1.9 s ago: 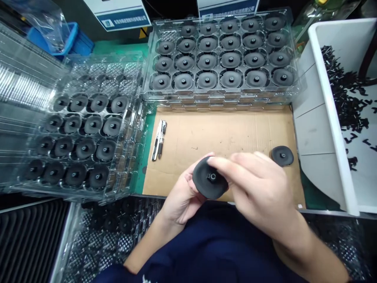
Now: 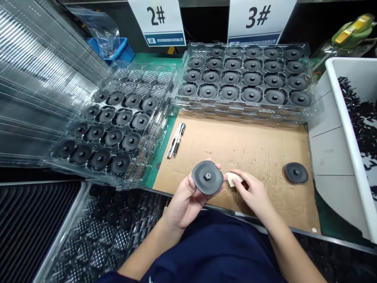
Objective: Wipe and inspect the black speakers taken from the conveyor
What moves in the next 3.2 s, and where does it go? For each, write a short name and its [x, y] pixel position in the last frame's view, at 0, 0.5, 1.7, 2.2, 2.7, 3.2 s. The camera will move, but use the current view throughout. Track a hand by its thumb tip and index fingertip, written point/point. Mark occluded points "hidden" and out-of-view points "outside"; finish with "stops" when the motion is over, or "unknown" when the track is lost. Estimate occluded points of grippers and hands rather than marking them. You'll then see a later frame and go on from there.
black oval speaker: [207, 178] [223, 174] [226, 194] [223, 194] [229, 191] [225, 190]
white wedge sponge: [233, 179] [239, 170] [244, 176] stops
left hand: [193, 176]/[209, 163] [227, 193]/[212, 152] [235, 222]/[208, 157] [230, 216]/[209, 173] [234, 208]/[227, 186] [232, 208]/[218, 177]
right hand: [236, 179]/[230, 172] [243, 176]/[239, 165] [250, 215]/[255, 208] [246, 206]/[244, 200] [247, 204]/[246, 195] [246, 203]/[248, 200]

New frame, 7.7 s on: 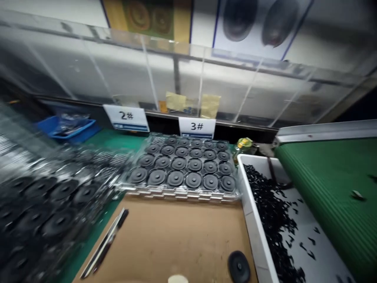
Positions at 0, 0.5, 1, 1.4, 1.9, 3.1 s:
white wedge sponge: [178, 279] [178, 279] [178, 279] [178, 279] outside outside

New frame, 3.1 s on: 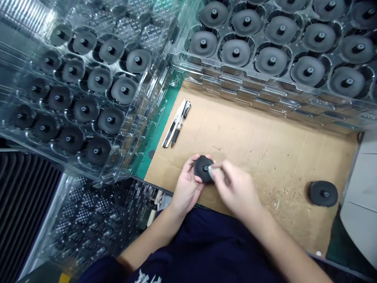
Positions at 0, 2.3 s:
right hand: [218, 171]/[214, 171] outside

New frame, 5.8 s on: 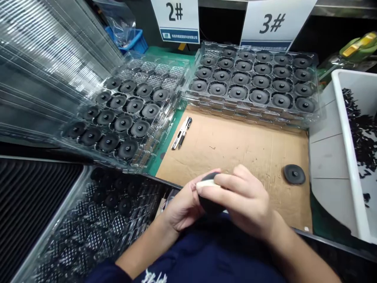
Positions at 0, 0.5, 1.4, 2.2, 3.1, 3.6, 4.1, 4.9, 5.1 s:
white wedge sponge: [207, 185] [221, 171] [205, 171] [198, 193] [228, 174] [239, 171] [219, 166] [213, 174] [217, 176]
black oval speaker: [211, 195] [200, 196] [205, 186] [200, 177] [201, 184] [208, 190] [208, 186] [204, 180] [205, 183]
left hand: [215, 194]/[219, 174] [197, 198]/[206, 179] [195, 185]/[206, 178] [200, 182]/[203, 162] [190, 183]/[206, 167] [202, 194]/[212, 171] [202, 190]/[211, 171] [196, 186]/[203, 164] [201, 187]/[206, 164]
right hand: [223, 194]/[205, 188] [224, 175]/[217, 171] [217, 174]/[207, 170] [201, 193]/[190, 189] [231, 174]/[226, 170] [244, 182]/[237, 168] [226, 173]/[217, 168] [222, 182]/[211, 174] [220, 186]/[209, 177]

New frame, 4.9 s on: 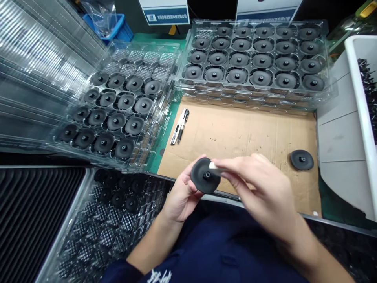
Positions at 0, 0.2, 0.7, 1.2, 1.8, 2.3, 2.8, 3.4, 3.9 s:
white wedge sponge: [215, 168] [219, 170] [234, 185] [233, 183] [204, 189] [209, 174] [213, 160] [229, 163] [229, 162]
black oval speaker: [206, 175] [207, 178] [204, 175] [206, 177] [202, 174] [211, 179] [214, 182] [206, 179] [213, 177]
left hand: [197, 182]/[204, 158] [203, 184]/[206, 158] [191, 181]/[207, 158] [190, 184]/[208, 159] [208, 180]/[205, 158] [206, 187]/[212, 161] [201, 187]/[217, 166] [185, 173]/[217, 164] [222, 190]/[194, 152]
right hand: [225, 176]/[213, 168] [223, 180]/[210, 173] [236, 177]/[229, 174] [236, 178]/[230, 174] [205, 185]/[192, 182] [226, 178]/[213, 171] [222, 165]/[211, 160] [230, 164]/[227, 160] [232, 164]/[229, 155]

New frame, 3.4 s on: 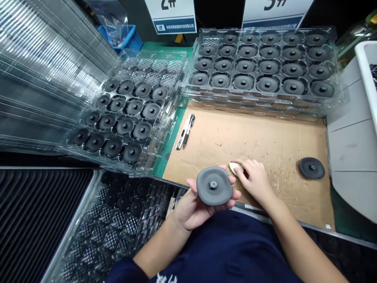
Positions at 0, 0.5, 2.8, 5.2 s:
left hand: [193, 179]/[224, 171] [229, 197]/[201, 157] [126, 215]/[136, 204] [223, 152]/[225, 140]

